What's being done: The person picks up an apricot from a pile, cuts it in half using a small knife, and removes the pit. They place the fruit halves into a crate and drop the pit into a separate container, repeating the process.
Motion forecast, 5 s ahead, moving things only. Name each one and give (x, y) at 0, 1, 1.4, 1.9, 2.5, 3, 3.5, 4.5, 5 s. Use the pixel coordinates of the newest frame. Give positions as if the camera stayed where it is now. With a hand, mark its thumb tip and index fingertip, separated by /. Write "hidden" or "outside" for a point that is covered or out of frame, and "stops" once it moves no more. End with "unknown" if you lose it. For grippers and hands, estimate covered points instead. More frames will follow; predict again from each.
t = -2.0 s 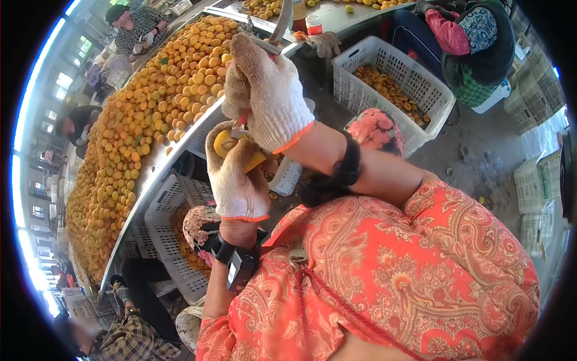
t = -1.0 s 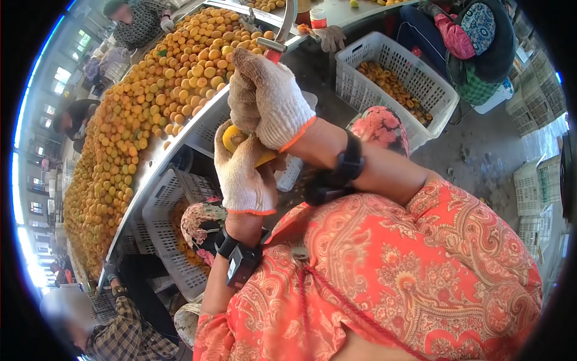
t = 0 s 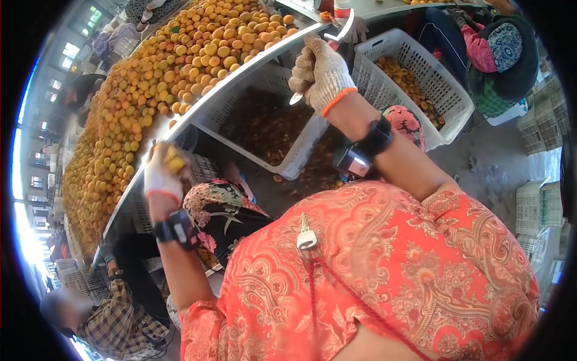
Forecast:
red-handled pitting knife: (330, 45) (295, 78) (295, 74) (243, 98) (204, 175) (216, 166) (218, 184) (238, 139) (235, 135)
apricot: hidden hidden (188, 77) (178, 97) (143, 175) (160, 160) (160, 177) (192, 118) (203, 115)
left hand: (162, 141)/(168, 143) (209, 91)/(203, 93) (200, 74)/(201, 75) (170, 108)/(176, 76) (165, 197)/(134, 149) (181, 183)/(149, 135) (175, 200)/(149, 149) (172, 128)/(193, 106) (174, 127)/(210, 103)
right hand: (308, 36)/(311, 54) (287, 86)/(289, 91) (285, 82)/(288, 87) (241, 115)/(253, 113) (206, 200)/(223, 183) (215, 191)/(236, 175) (219, 209)/(231, 190) (232, 162)/(233, 136) (231, 153)/(244, 135)

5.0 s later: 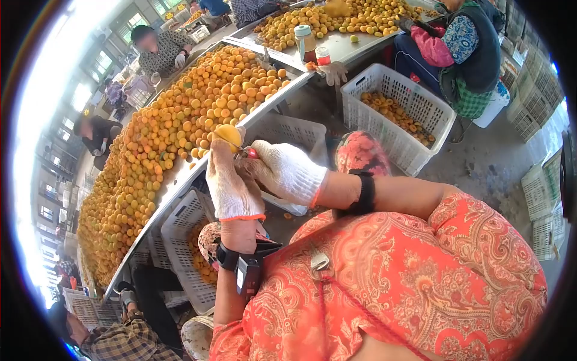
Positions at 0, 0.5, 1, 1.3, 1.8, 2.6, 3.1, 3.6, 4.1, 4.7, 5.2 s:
red-handled pitting knife: (246, 153) (256, 153) (236, 120) (233, 127) (226, 132) (224, 167) (240, 167) (256, 129) (240, 140) (248, 173) (248, 165)
apricot: (226, 138) (216, 151) (246, 149) hidden hidden hidden (255, 195) (249, 174) (251, 180) (225, 175) (226, 186)
left hand: (209, 142)/(230, 132) (202, 151)/(218, 146) (248, 151)/(241, 134) (239, 154)/(241, 135) (234, 159)/(245, 148) (224, 172)/(248, 163) (232, 168)/(256, 189) (229, 164)/(258, 159) (237, 163)/(250, 162) (214, 172)/(228, 169) (199, 191)/(206, 171)
right hand: (244, 163)/(252, 154) (252, 165)/(260, 161) (233, 133)/(235, 135) (228, 138)/(232, 143) (221, 142)/(231, 146) (227, 176)/(233, 171) (244, 189)/(244, 173) (248, 143)/(246, 144) (237, 157)/(240, 153) (244, 183)/(240, 169) (237, 182)/(225, 172)

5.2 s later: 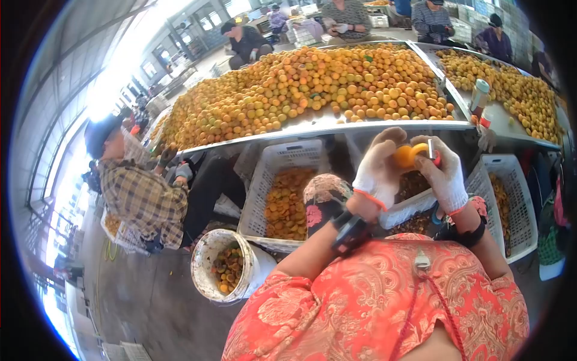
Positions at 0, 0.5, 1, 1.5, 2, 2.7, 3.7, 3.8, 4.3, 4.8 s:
red-handled pitting knife: (434, 154) (412, 137) (398, 115) (374, 120) (425, 104) (460, 147) (438, 149) (439, 151) (416, 150) (434, 147)
apricot: (408, 155) (349, 149) (253, 159) (272, 153) (347, 145) (397, 156) (403, 156) (402, 157) (398, 164) (335, 160)
left hand: (388, 143)/(400, 133) (348, 131)/(353, 138) (253, 148)/(255, 149) (271, 145)/(276, 143) (357, 144)/(356, 122) (408, 163)/(408, 145) (415, 164)/(414, 139) (413, 161)/(412, 139) (396, 136)/(408, 154) (334, 142)/(340, 144)
right hand: (418, 159)/(414, 145) (402, 146)/(404, 136) (390, 118)/(392, 120) (366, 124)/(370, 131) (405, 98)/(399, 107) (432, 146)/(431, 141) (437, 132)/(434, 140) (439, 135)/(436, 142) (410, 157)/(412, 139) (421, 151)/(420, 147)

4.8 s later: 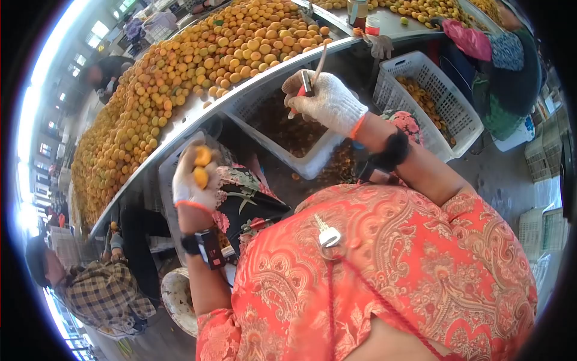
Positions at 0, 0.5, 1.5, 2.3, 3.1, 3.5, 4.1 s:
red-handled pitting knife: (307, 88) (312, 103) (327, 101) (286, 98) (289, 102) (292, 104) (289, 96)
apricot: hidden hidden (237, 60) (253, 86) (249, 82) (249, 84) (240, 81)
left hand: (188, 147)/(198, 142) (178, 112)/(179, 108) (234, 59)/(232, 56) (257, 97)/(248, 66) (249, 94)/(253, 61) (246, 92)/(253, 65) (250, 84)/(249, 64)
right hand: (290, 102)/(289, 95) (307, 110)/(311, 114) (323, 106)/(326, 109) (282, 112)/(279, 97) (284, 118)/(298, 107) (286, 120)/(298, 109) (293, 115)/(291, 100)

